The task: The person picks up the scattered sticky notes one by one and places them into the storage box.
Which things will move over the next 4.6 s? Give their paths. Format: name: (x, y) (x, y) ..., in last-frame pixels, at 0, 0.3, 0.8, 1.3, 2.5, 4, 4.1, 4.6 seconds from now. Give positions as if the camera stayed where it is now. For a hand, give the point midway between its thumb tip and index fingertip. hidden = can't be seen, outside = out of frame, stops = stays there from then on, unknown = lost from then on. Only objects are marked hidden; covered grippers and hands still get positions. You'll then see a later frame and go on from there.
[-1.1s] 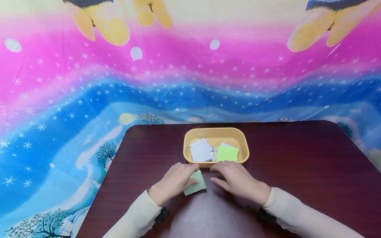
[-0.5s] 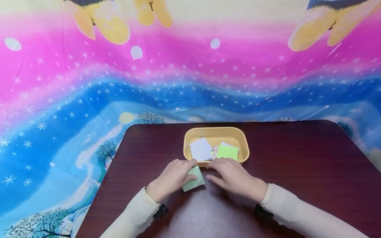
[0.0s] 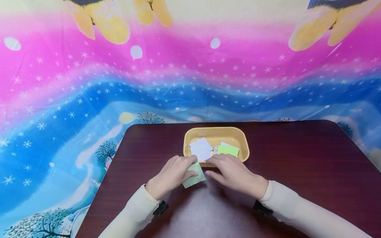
pale green sticky note: (193, 175) (194, 172) (195, 170) (195, 165) (197, 157) (198, 150) (198, 150) (200, 147)
left hand: (198, 172) (198, 169) (199, 166) (199, 162) (201, 152) (203, 144) (204, 144) (207, 142)
right hand: (207, 169) (208, 168) (209, 164) (210, 160) (212, 156) (215, 151) stops

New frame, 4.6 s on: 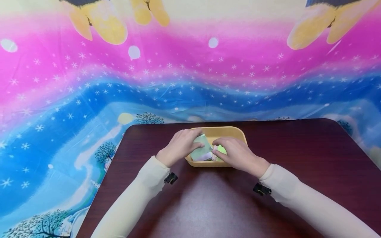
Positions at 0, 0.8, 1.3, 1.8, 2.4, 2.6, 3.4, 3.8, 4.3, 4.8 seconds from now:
pale green sticky note: (199, 147) (203, 147) (205, 146) (206, 149) (208, 153) stops
left hand: (206, 142) (209, 140) (212, 141) (213, 144) (214, 150) (213, 150) (212, 148) (214, 143) (212, 141) (211, 141)

